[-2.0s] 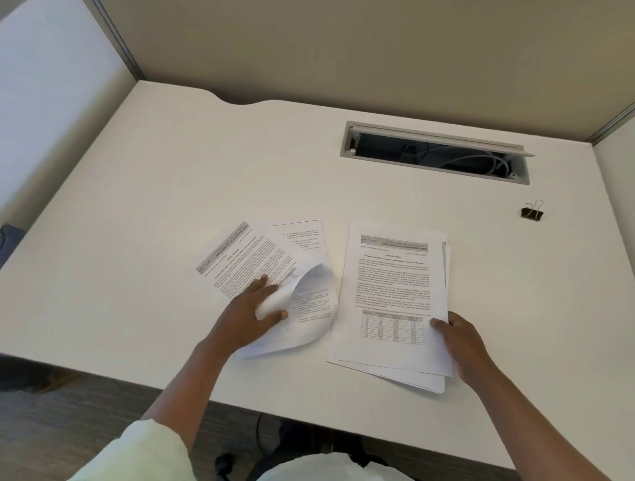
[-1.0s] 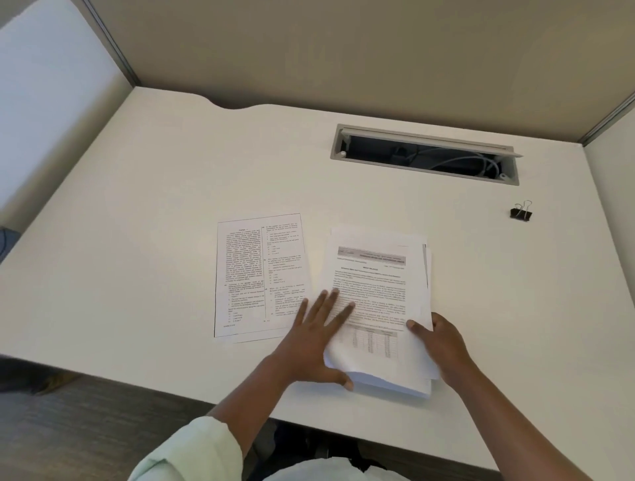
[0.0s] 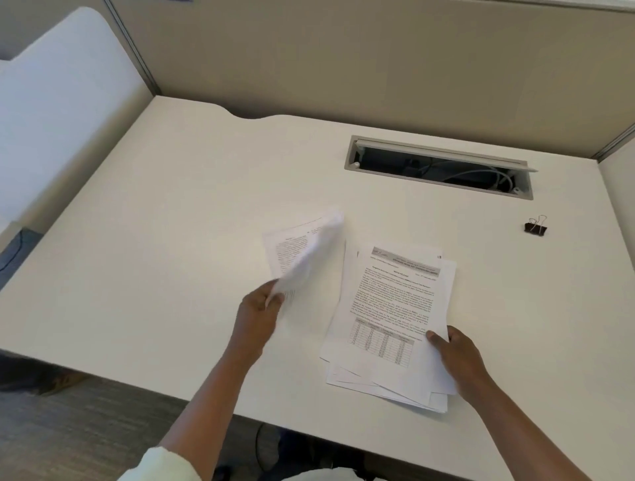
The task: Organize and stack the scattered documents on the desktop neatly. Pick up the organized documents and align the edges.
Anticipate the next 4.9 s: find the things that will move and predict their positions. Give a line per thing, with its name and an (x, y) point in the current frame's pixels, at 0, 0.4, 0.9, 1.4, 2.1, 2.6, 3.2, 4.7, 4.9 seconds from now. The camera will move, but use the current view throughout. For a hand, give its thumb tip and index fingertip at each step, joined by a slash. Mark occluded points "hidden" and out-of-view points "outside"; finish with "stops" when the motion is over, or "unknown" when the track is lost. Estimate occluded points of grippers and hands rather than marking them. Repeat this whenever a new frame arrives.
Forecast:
stack of printed papers: (391, 323) (390, 321) (431, 274) (342, 293) (342, 305) (337, 274) (325, 239) (306, 232) (306, 233)
two-column printed sheet: (303, 255) (280, 267) (278, 277) (264, 266) hidden hidden hidden hidden hidden
left hand: (277, 297)/(289, 281) (262, 317)/(253, 302) (262, 323)/(260, 312) (306, 330)/(311, 318) (265, 288)/(280, 299) (287, 276)/(292, 268) (275, 254)/(279, 237) (250, 178)/(251, 210) (248, 176)/(246, 208)
right hand: (432, 331)/(428, 334) (431, 331)/(428, 322) (447, 314)/(447, 295) (375, 323)/(372, 305) (381, 329)/(378, 309) (375, 297)/(368, 281) (359, 268)/(365, 239) (378, 192)/(365, 208) (379, 197)/(368, 211)

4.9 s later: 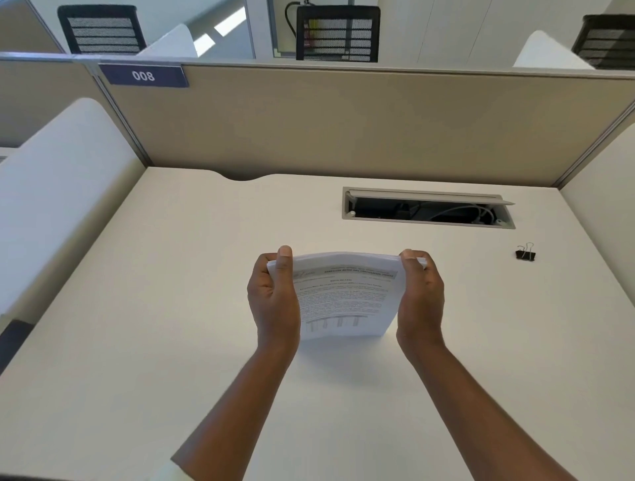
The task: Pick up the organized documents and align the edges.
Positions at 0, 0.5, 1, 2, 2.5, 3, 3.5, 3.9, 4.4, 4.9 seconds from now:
stack of printed papers: (345, 296) (346, 293) (345, 292) (346, 284) (345, 297) (345, 283) stops
left hand: (283, 248)/(285, 279) (282, 247)/(286, 280) (301, 301)/(300, 284) (299, 295)/(306, 276) (296, 287)/(297, 280) (290, 250)/(307, 259) (285, 240)/(294, 274) (283, 238)/(292, 271) (298, 277)/(300, 270) (298, 251)/(304, 246)
right hand: (408, 253)/(398, 266) (411, 247)/(402, 273) (383, 299)/(379, 281) (385, 299)/(384, 278) (389, 293)/(386, 282) (400, 253)/(388, 253) (409, 238)/(394, 263) (412, 234)/(398, 263) (391, 269)/(385, 259) (389, 266)/(383, 259)

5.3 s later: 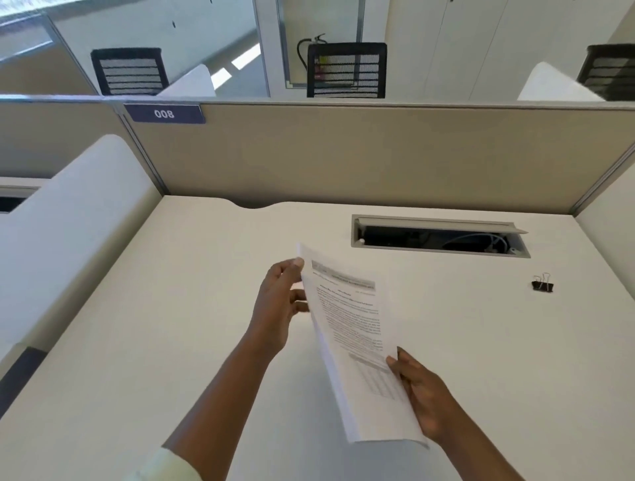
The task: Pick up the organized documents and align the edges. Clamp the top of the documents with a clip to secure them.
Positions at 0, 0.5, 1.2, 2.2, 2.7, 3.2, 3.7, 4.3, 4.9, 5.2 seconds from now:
stack of printed papers: (357, 347) (356, 356) (360, 371) (420, 371) (414, 375) (414, 381) (398, 409) (391, 415) (390, 413) (391, 410)
black binder clip: (542, 286) (542, 286) (542, 286) (542, 286) (535, 286) (513, 293) (409, 345) (402, 332) (396, 323) (389, 327)
left hand: (300, 262)/(307, 266) (307, 250)/(318, 255) (298, 277)/(309, 277) (372, 324)/(377, 327) (369, 324)/(372, 325) (371, 327)/(376, 330) (369, 343)/(372, 348) (369, 339)/(371, 344) (367, 337)/(374, 336) (368, 336)/(375, 334)
right hand: (384, 363)/(370, 346) (377, 409)/(356, 382) (398, 380)/(386, 363) (493, 349)/(486, 348) (535, 273)/(546, 272) (513, 286)/(520, 292) (411, 342)/(415, 341) (403, 331)/(400, 316) (399, 327)/(409, 322) (393, 328)/(402, 324)

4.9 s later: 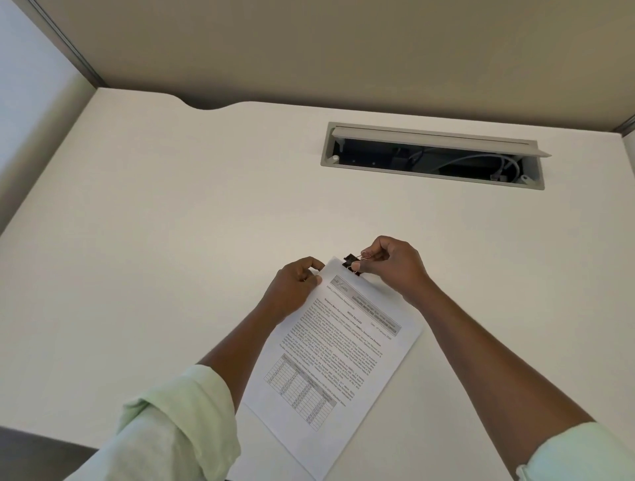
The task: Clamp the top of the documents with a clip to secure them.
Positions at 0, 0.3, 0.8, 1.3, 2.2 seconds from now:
stack of printed papers: (328, 357) (330, 355) (325, 346) (295, 285) (259, 184)
black binder clip: (352, 263) (344, 266) (332, 256) (253, 208) (230, 121)
left hand: (318, 276)/(325, 276) (319, 275)/(326, 275) (308, 269)/(313, 268) (247, 239)/(247, 231) (247, 234)/(225, 206)
right hand: (353, 269)/(367, 263) (347, 270)/(359, 265) (353, 256)/(368, 237) (338, 290)/(330, 276) (279, 214)/(295, 187)

